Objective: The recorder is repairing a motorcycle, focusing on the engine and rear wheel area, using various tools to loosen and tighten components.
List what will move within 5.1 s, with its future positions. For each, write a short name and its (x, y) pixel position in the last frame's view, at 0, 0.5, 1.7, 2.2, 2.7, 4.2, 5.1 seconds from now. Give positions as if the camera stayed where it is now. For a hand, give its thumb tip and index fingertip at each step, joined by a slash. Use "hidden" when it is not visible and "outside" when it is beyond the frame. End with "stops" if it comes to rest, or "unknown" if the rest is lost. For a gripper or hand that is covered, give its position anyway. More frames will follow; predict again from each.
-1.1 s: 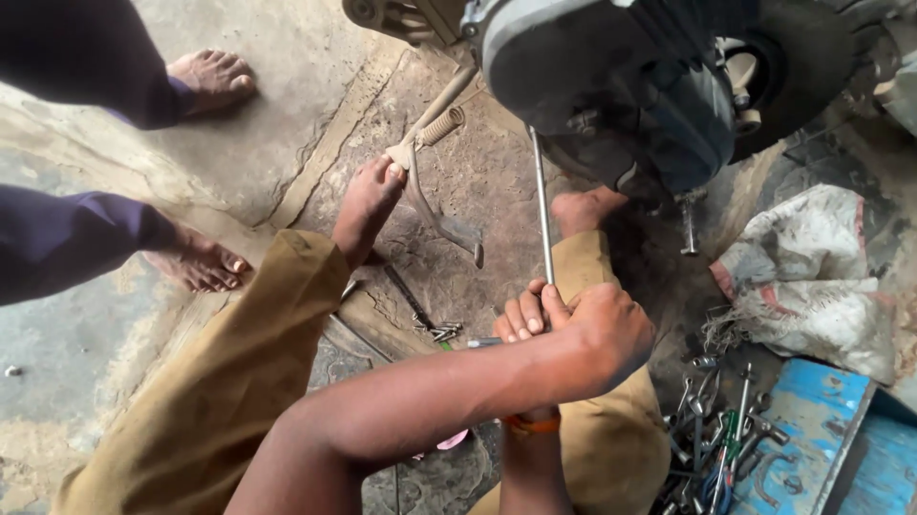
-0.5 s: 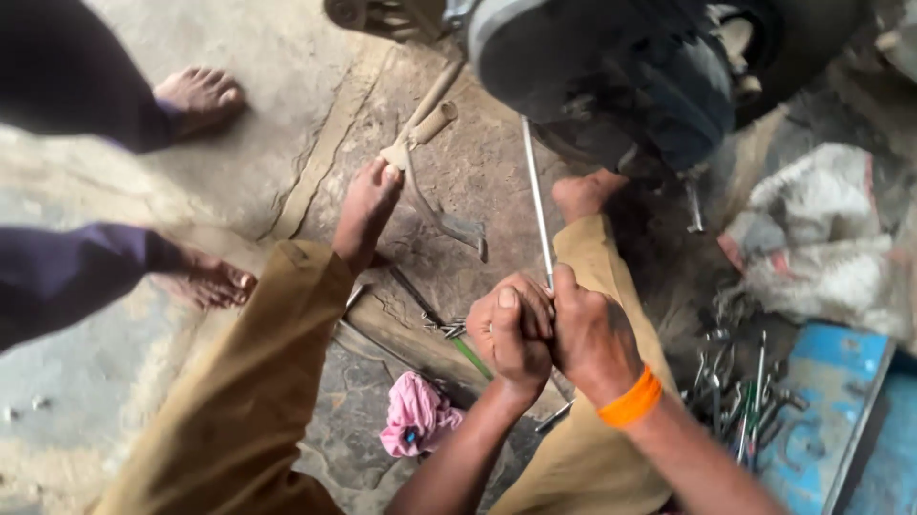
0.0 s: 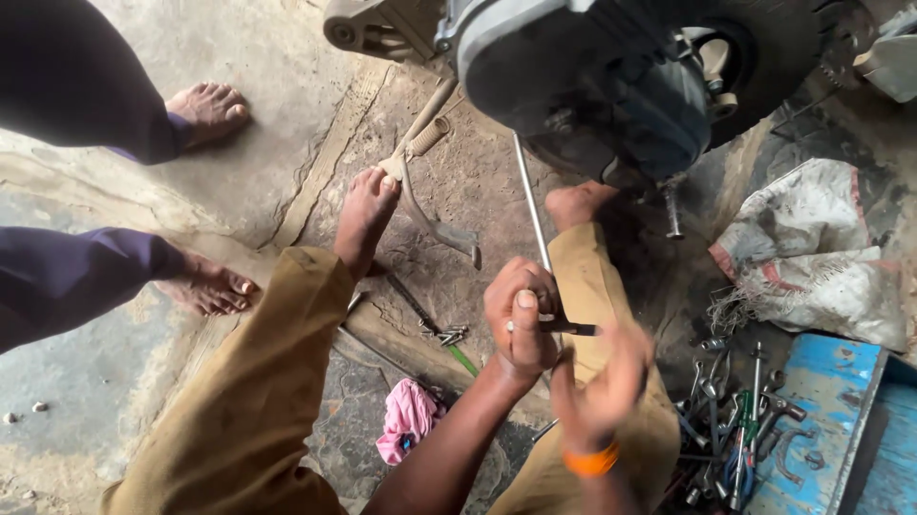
long steel T-handle socket wrench: (540, 237) (527, 237) (513, 222) (519, 221) (533, 205) (497, 199) (516, 194)
left hand: (525, 293)/(537, 309) (508, 250)/(518, 196) (597, 305)/(577, 296) (639, 318)/(589, 322) (501, 293)/(507, 335) (496, 235)/(437, 218) (504, 297)/(494, 290)
right hand: (555, 348)/(592, 325) (546, 293)/(529, 269) (520, 286)/(505, 280) (543, 294)/(512, 275) (521, 293)/(544, 246) (561, 271)/(546, 270) (590, 269)/(566, 304)

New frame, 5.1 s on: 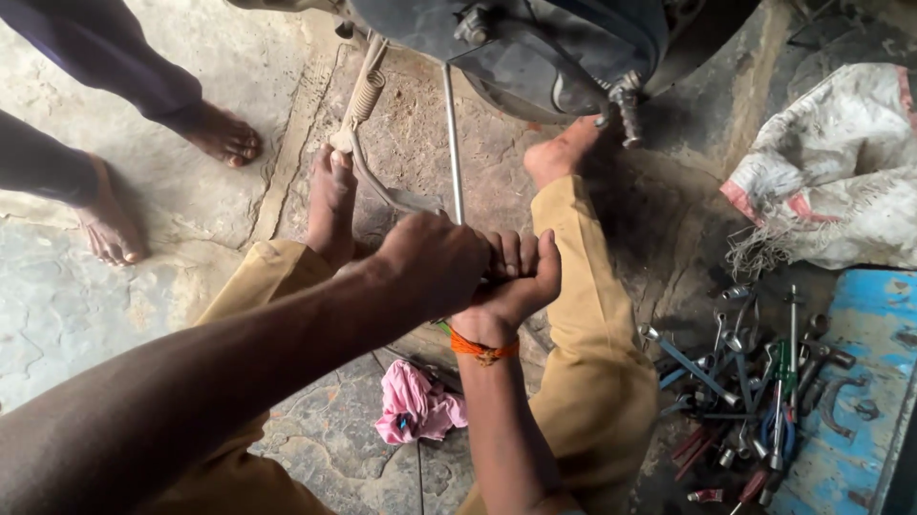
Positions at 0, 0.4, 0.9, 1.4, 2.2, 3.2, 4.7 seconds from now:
long steel T-handle socket wrench: (454, 164) (460, 157) (461, 165) (463, 151) (481, 274) (477, 309) (504, 162)
left hand: (462, 277)/(451, 272) (504, 267)/(480, 240) (519, 274)/(499, 242) (514, 274)/(497, 241) (555, 343)/(540, 338) (539, 101)/(480, 31) (417, 46)/(465, 32)
right hand: (552, 232)/(529, 275) (589, 179)/(568, 228) (564, 178)/(565, 226) (573, 181)/(566, 228) (583, 306)/(530, 298) (514, 331)/(504, 328) (540, 250)/(526, 234)

